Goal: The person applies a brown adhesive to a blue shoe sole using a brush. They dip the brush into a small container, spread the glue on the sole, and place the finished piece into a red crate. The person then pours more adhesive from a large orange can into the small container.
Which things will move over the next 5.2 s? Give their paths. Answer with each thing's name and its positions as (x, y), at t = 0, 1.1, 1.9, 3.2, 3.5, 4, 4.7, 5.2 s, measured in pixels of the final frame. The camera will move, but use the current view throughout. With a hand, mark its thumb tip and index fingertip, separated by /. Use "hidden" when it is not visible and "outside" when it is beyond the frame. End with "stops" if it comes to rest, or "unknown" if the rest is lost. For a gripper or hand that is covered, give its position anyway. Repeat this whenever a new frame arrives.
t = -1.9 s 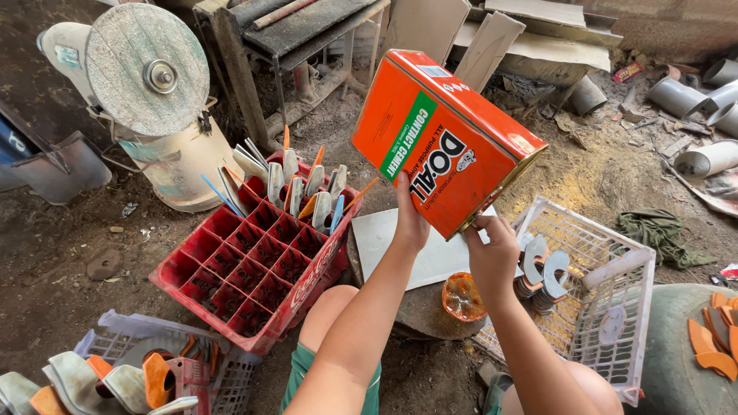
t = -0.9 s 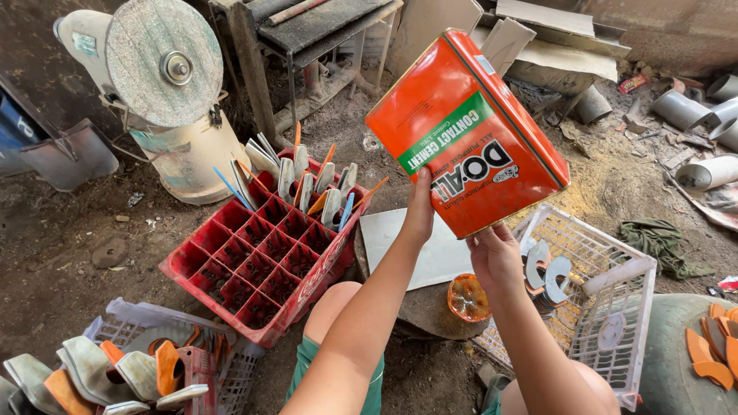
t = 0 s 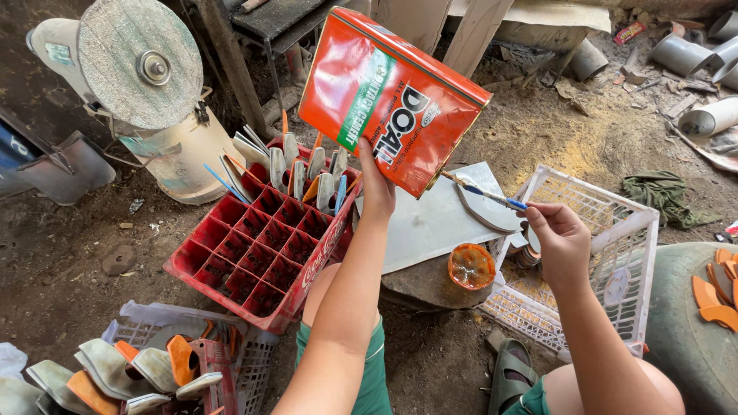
large orange contact cement can: (390, 101) (438, 122) (398, 118) (381, 119) (389, 123) (401, 114) (395, 117) (396, 119)
blue and white glue toothbrush: (490, 196) (480, 204) (504, 195) (554, 226) (556, 225) (543, 252) (575, 252) (559, 274)
left hand: (360, 142)/(382, 126) (398, 155)/(417, 143) (370, 151)/(392, 142) (341, 149)/(385, 135) (362, 147)/(401, 137) (379, 148)/(410, 133) (407, 146)/(460, 139) (399, 152)/(441, 143)
right hand: (531, 212)/(529, 208) (484, 211)/(482, 205) (547, 211)/(544, 212) (621, 263)/(617, 256) (626, 258)/(616, 257) (612, 262)/(601, 262) (663, 263)/(648, 267) (665, 311)/(647, 310)

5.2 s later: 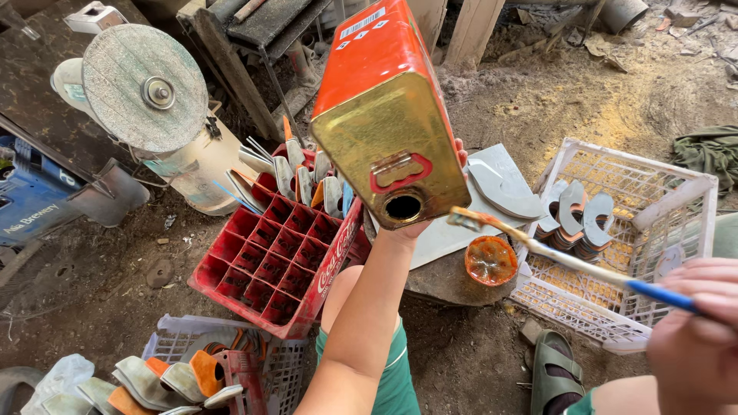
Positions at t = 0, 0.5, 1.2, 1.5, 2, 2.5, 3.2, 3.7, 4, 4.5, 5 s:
large orange contact cement can: (386, 118) (416, 123) (399, 119) (414, 121) (420, 116) (452, 123) (452, 132) (432, 138) (437, 143) (455, 160) (457, 176)
blue and white glue toothbrush: (577, 265) (554, 253) (627, 256) (638, 255) (667, 270) hidden (479, 218) (562, 211) (620, 204) (567, 256) (547, 258)
left hand: (394, 152)/(437, 137) (376, 160)/(418, 138) (357, 165)/(413, 138) (367, 163)/(424, 134) (367, 158)/(413, 130) (403, 160)/(443, 138) (405, 163)/(443, 151) (396, 167)/(435, 156) (400, 167)/(437, 164) (414, 168)/(448, 177) (426, 173)/(433, 187)
right hand: (701, 301)/(681, 299) (616, 293)/(628, 289) (716, 289)/(707, 299) (728, 302)/(711, 295) (735, 342)/(733, 338) (521, 254)/(526, 240) (518, 202)/(515, 196) (653, 192)/(638, 196) (715, 192)/(692, 202) (617, 225)/(603, 231) (573, 239)/(572, 245)

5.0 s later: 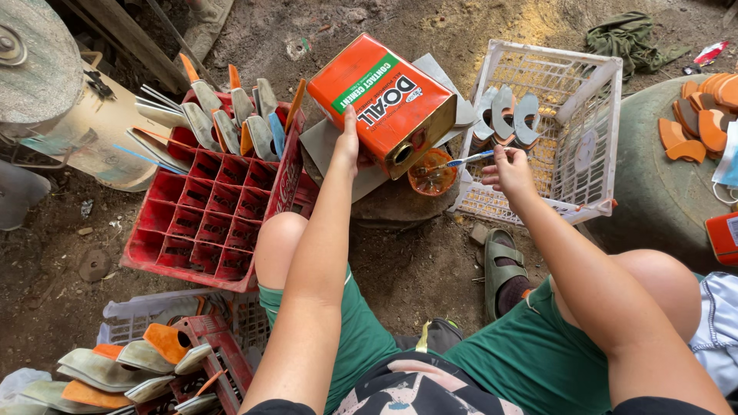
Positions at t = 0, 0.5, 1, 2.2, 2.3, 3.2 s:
large orange contact cement can: (382, 104) (377, 86) (387, 94) (386, 89) (380, 93) (361, 106)
left hand: (348, 106)/(361, 120) (335, 92)/(363, 105) (341, 103)/(373, 114) (345, 92)/(357, 113) (343, 92)/(345, 113) (330, 102)/(309, 106)
right hand: (497, 145)/(499, 152) (480, 160)/(481, 166) (424, 198)/(453, 162) (419, 206)/(443, 139) (417, 206)/(444, 139) (423, 184)/(442, 132)

